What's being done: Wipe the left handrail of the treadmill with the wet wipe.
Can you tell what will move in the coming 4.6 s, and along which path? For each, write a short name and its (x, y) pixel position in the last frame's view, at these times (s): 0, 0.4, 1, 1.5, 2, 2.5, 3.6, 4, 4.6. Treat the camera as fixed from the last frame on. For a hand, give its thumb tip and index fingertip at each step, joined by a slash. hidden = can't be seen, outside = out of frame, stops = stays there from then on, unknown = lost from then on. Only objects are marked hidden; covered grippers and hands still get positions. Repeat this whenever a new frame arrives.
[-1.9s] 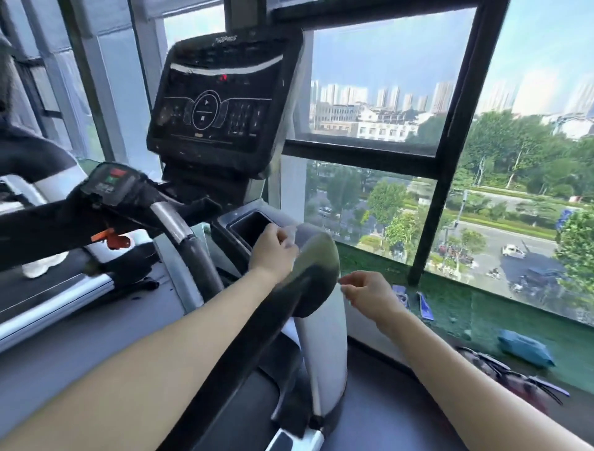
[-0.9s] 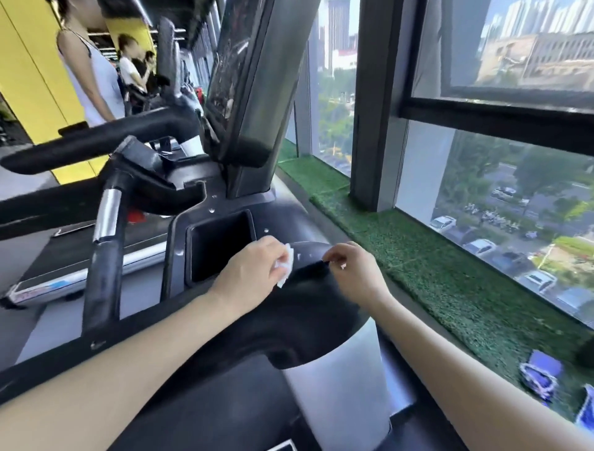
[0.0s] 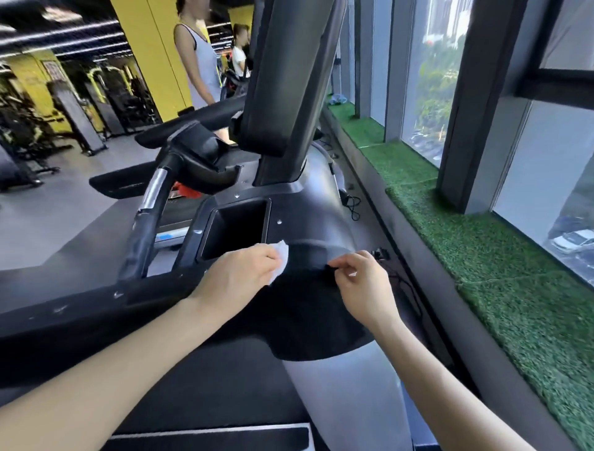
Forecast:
white wet wipe: (278, 259) (297, 252) (229, 257) (220, 269) (238, 272) (219, 268) (194, 266) (209, 269) (328, 251)
left hand: (274, 265)/(277, 274) (288, 271)/(288, 276) (233, 271)/(239, 263) (209, 296)/(221, 282) (235, 289)/(244, 284) (214, 284)/(223, 275) (187, 287)/(199, 282) (206, 274)/(214, 278) (286, 272)/(298, 252)
right hand: (344, 272)/(328, 265) (342, 272)/(327, 265) (319, 265)/(306, 256) (316, 265)/(303, 258) (317, 265)/(301, 257) (298, 261)/(285, 255) (268, 269)/(254, 265) (266, 273)/(254, 269) (332, 248)/(324, 241)

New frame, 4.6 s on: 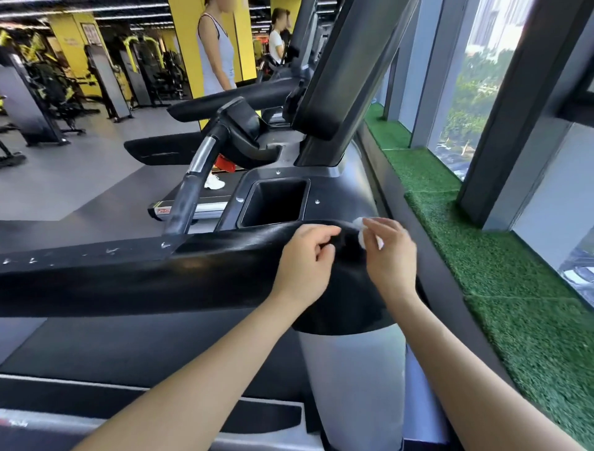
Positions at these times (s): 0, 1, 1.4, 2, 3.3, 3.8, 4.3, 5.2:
white wet wipe: (365, 232) (195, 238) (214, 235) (161, 253) (182, 240) (169, 248) (142, 253) (67, 265)
left hand: (326, 245)/(340, 227) (123, 244)/(140, 233) (125, 246)/(142, 235) (159, 245)/(162, 244) (179, 230)/(181, 232) (167, 238)/(163, 245) (139, 247)/(137, 253) (67, 258)/(62, 264)
right hand: (370, 230)/(361, 223) (183, 253)/(174, 239) (218, 247)/(211, 232) (195, 239)/(187, 233) (191, 245)/(190, 234) (176, 250)/(178, 243) (149, 257)/(156, 249) (126, 264)/(130, 257)

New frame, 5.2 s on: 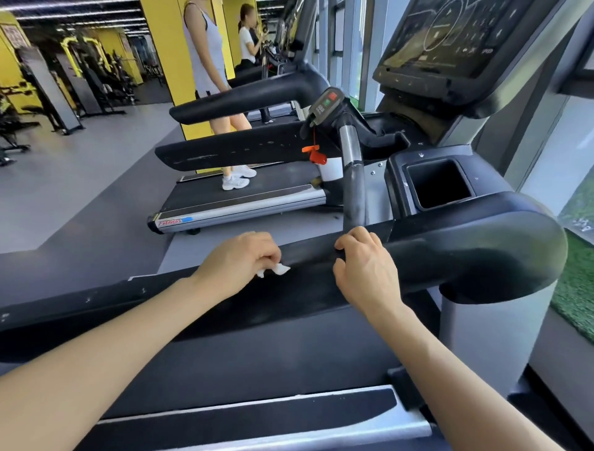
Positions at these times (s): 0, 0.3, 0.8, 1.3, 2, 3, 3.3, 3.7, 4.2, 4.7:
white wet wipe: (275, 269) (328, 251) (282, 261) (224, 280) (244, 275) (190, 290) (244, 270) (178, 286) (159, 292) (185, 285)
left hand: (272, 262)/(269, 269) (325, 241)/(325, 248) (280, 250)/(279, 257) (223, 269)/(220, 276) (247, 263)/(245, 272) (190, 281)/(189, 289) (243, 264)/(239, 271) (178, 276)/(175, 286) (158, 284)/(154, 293) (182, 278)/(179, 284)
right hand: (347, 258)/(341, 251) (346, 260)/(338, 250) (323, 264)/(314, 255) (305, 270)/(295, 261) (308, 275)/(296, 264) (292, 275)/(283, 265) (285, 276)/(275, 266) (270, 275)/(260, 268) (262, 290)/(250, 278) (254, 285)/(245, 275)

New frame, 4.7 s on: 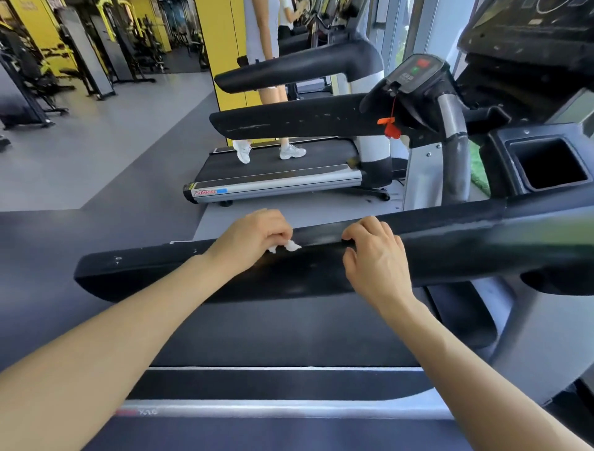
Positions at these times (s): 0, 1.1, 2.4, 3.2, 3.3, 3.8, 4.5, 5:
white wet wipe: (288, 245) (401, 215) (256, 230) (390, 218) (365, 221) (231, 239) (260, 241) (153, 263)
left hand: (284, 238)/(282, 244) (316, 226)/(328, 222) (246, 225)/(247, 221) (299, 206)/(307, 205) (287, 205)/(295, 206) (175, 225)/(186, 222) (139, 267)/(150, 244) (138, 267)/(148, 243)
right hand: (357, 251)/(349, 241) (424, 235)/(412, 231) (270, 223)/(277, 224) (402, 231)/(391, 222) (379, 236)/(371, 225) (230, 254)/(236, 245) (267, 255)/(260, 235) (163, 267)/(153, 257)

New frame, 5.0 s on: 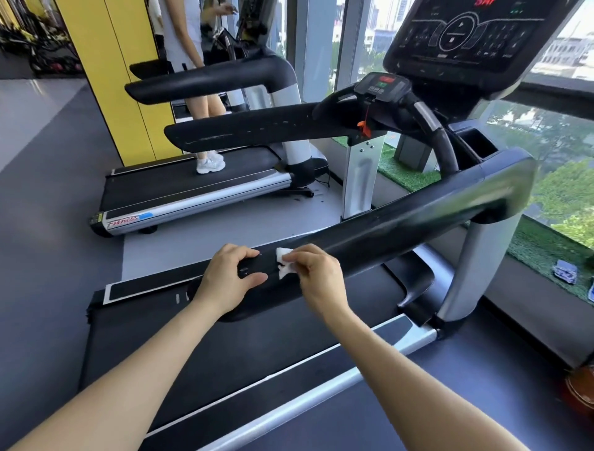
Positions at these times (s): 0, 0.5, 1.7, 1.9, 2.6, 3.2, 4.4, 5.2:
white wet wipe: (285, 262) (368, 217) (311, 239) (232, 271) (237, 267) (263, 256) (232, 277) (306, 249)
left hand: (265, 273)/(258, 250) (265, 271)/(258, 250) (223, 287)/(216, 265) (222, 287)/(216, 265) (223, 287)/(216, 265) (222, 286)/(215, 265) (187, 305)/(193, 282) (186, 301)/(192, 284)
right hand: (298, 263)/(284, 257) (381, 224)/(370, 213) (325, 246)/(313, 240) (243, 270)/(236, 265) (254, 259)/(243, 260) (272, 257)/(261, 247) (238, 287)/(234, 268) (321, 269)/(306, 242)

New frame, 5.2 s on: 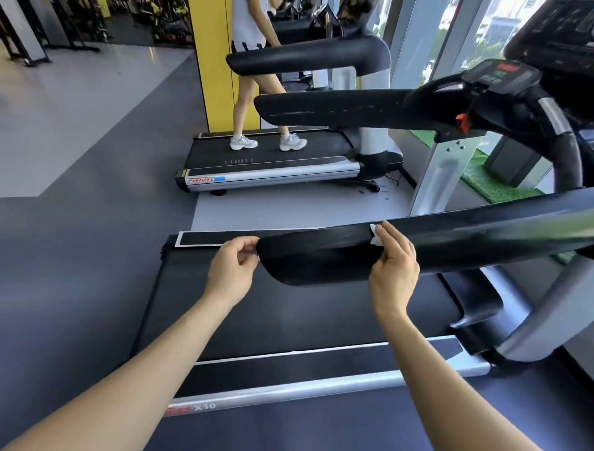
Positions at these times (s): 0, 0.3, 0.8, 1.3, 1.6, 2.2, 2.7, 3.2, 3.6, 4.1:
white wet wipe: (377, 234) (324, 244) (313, 229) (234, 266) (316, 250) (260, 251) (273, 252) (288, 252) (207, 242) (174, 185)
left hand: (254, 255)/(262, 241) (254, 253)/(262, 240) (247, 258)/(258, 242) (239, 264)/(243, 259) (244, 270)/(253, 261) (230, 278)/(239, 271) (233, 267)/(243, 262) (237, 258)/(247, 252) (189, 237)/(196, 228) (170, 178)/(166, 173)
right hand: (388, 258)/(378, 227) (315, 279)/(309, 245) (319, 246)/(316, 221) (235, 271)/(229, 258) (321, 272)/(318, 238) (260, 272)/(264, 279) (282, 277)/(272, 262) (293, 278)/(289, 244) (213, 247)/(212, 233) (184, 185)/(178, 187)

